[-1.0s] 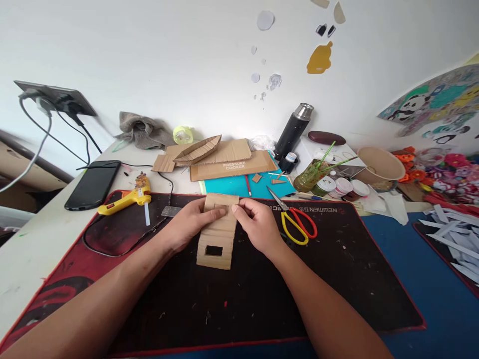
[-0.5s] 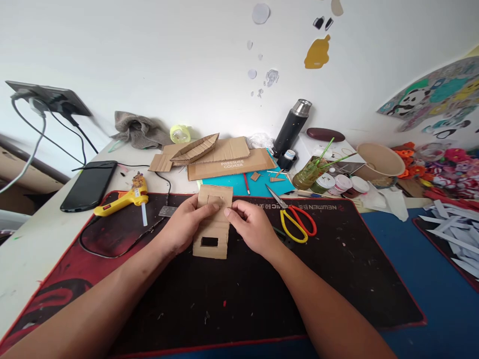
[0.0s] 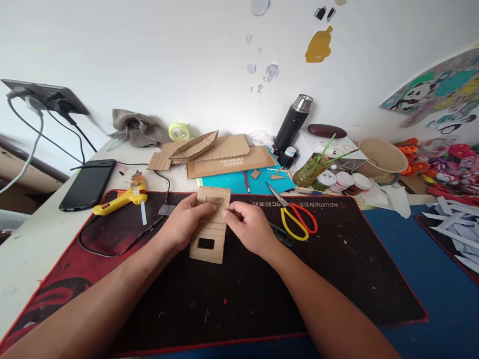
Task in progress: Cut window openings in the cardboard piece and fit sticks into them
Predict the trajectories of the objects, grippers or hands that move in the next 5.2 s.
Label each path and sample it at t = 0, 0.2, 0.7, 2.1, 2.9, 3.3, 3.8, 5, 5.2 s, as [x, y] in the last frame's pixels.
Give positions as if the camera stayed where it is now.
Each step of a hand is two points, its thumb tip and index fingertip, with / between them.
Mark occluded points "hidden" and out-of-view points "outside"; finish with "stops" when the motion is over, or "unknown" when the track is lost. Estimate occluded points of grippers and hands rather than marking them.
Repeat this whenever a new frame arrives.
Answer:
cardboard strip with window openings: [210, 225] [210, 225] [209, 223] [206, 258] [211, 255] [204, 253] stops
dark green utility knife: [280, 234] [280, 234] [280, 234] [246, 227] [245, 234] [236, 233] [235, 232] [229, 226] [230, 228]
left hand: [219, 207]/[218, 200] [218, 207]/[217, 201] [221, 199]/[222, 201] [211, 267]/[223, 245] [215, 257]/[226, 247] [208, 255]/[218, 244] stops
right hand: [223, 212]/[229, 223] [223, 213]/[226, 223] [222, 208]/[224, 218] [249, 241]/[259, 237] [253, 240]/[244, 223] [250, 240]/[239, 224] [247, 240]/[239, 223] [248, 232]/[241, 224] [248, 234]/[241, 225]

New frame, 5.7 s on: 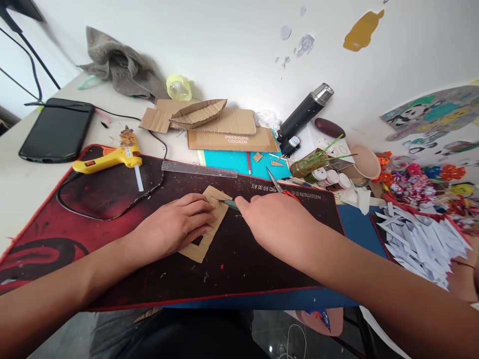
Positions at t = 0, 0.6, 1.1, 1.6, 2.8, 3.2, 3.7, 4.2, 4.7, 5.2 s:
cardboard strip with window openings: [206, 224] [207, 224] [210, 221] [229, 213] [219, 200] stops
dark green utility knife: [235, 205] [243, 207] [251, 206] [266, 195] [237, 220] [235, 218] [234, 217] [231, 216] [229, 214] [234, 216]
left hand: [208, 226]/[216, 222] [212, 226]/[215, 220] [189, 210]/[224, 208] [211, 204]/[225, 200] [203, 230]/[212, 221] [198, 228]/[214, 222] [198, 228]/[213, 221] [199, 229]/[214, 222] [203, 229]/[212, 223] [203, 229]/[211, 221]
right hand: [259, 215]/[242, 202] [251, 214]/[247, 210] [254, 212]/[244, 199] [267, 202]/[260, 193] [243, 227]/[233, 212] [241, 226]/[232, 212] [241, 226]/[232, 212] [239, 225]/[234, 211] [246, 225]/[233, 209] [242, 225]/[238, 217]

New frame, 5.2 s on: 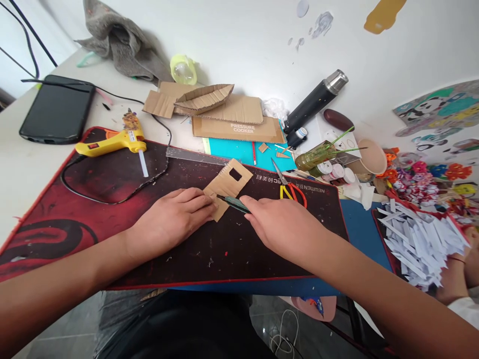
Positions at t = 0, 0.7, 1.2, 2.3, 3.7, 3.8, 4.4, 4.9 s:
right hand: [248, 215]/[244, 206] [246, 212]/[243, 205] [251, 218]/[238, 200] [247, 220]/[242, 205] [251, 220]/[248, 211] [250, 220]/[246, 209] [254, 221]/[249, 212] [258, 224]/[246, 208]

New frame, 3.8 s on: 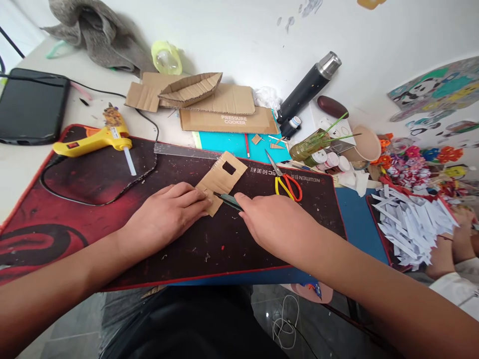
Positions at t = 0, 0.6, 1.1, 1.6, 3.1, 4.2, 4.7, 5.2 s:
cardboard strip with window openings: [219, 182] [219, 182] [220, 181] [204, 178] [216, 189] stops
dark green utility knife: [235, 203] [237, 204] [233, 202] [250, 205] [253, 197] [250, 190] stops
left hand: [205, 213]/[212, 205] [206, 212]/[212, 204] [206, 212]/[213, 204] [216, 205]/[211, 201] [219, 202]/[226, 192] [209, 199]/[224, 193] stops
right hand: [246, 213]/[242, 203] [249, 214]/[244, 205] [254, 217]/[241, 202] [256, 215]/[248, 201] [259, 204]/[252, 190] [266, 198]/[255, 187] [268, 200]/[254, 187] [273, 202]/[250, 184]

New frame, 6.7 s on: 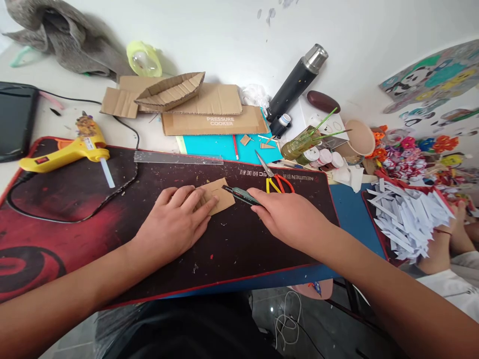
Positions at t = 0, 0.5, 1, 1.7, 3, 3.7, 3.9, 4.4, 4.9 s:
cardboard strip with window openings: [207, 201] [207, 202] [207, 202] [205, 201] [188, 187] [191, 195] [193, 199] [189, 200] [195, 196]
dark green utility knife: [246, 197] [244, 200] [239, 199] [257, 188] [232, 209] stops
small cardboard cutout: hidden hidden hidden hidden hidden [208, 168] [208, 169] [217, 161] [252, 140]
left hand: [208, 215]/[216, 199] [207, 215]/[216, 200] [207, 216]/[217, 200] [211, 200]/[207, 179] [195, 161]/[196, 170] [209, 169]/[205, 172] [210, 171]/[208, 179] [206, 166]/[203, 178] [204, 164]/[205, 171]
right hand: [256, 207]/[250, 199] [252, 209]/[247, 198] [248, 211]/[246, 202] [258, 194]/[253, 181] [215, 151]/[214, 169] [210, 174]/[211, 168] [212, 172]/[212, 174] [219, 164]/[220, 172] [242, 148]/[232, 165]

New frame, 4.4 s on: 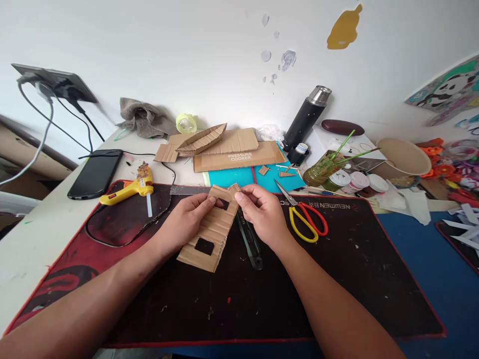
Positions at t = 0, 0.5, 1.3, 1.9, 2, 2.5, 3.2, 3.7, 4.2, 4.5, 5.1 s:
cardboard strip with window openings: [209, 228] [213, 224] [222, 216] [222, 185] [222, 186] [224, 183] [218, 181] [214, 184] [222, 193] [232, 198] [233, 199]
small cardboard cutout: [234, 189] [266, 169] stops
left hand: [223, 195]/[223, 207] [221, 193]/[224, 200] [214, 188]/[224, 195] [193, 191]/[213, 185] [192, 192]/[215, 186] [188, 171]/[205, 177] [210, 192]/[211, 188] [206, 186]/[202, 191] [198, 178]/[199, 185] [214, 194]/[213, 193] [212, 198]/[216, 196]
right hand: [234, 192]/[238, 200] [255, 176]/[249, 193] [239, 189]/[245, 200] [259, 175]/[245, 186] [262, 174]/[245, 186] [256, 177]/[249, 185] [246, 183]/[240, 191] [241, 188]/[234, 198] [252, 183]/[248, 196] [259, 180]/[249, 191] [258, 180]/[246, 189]

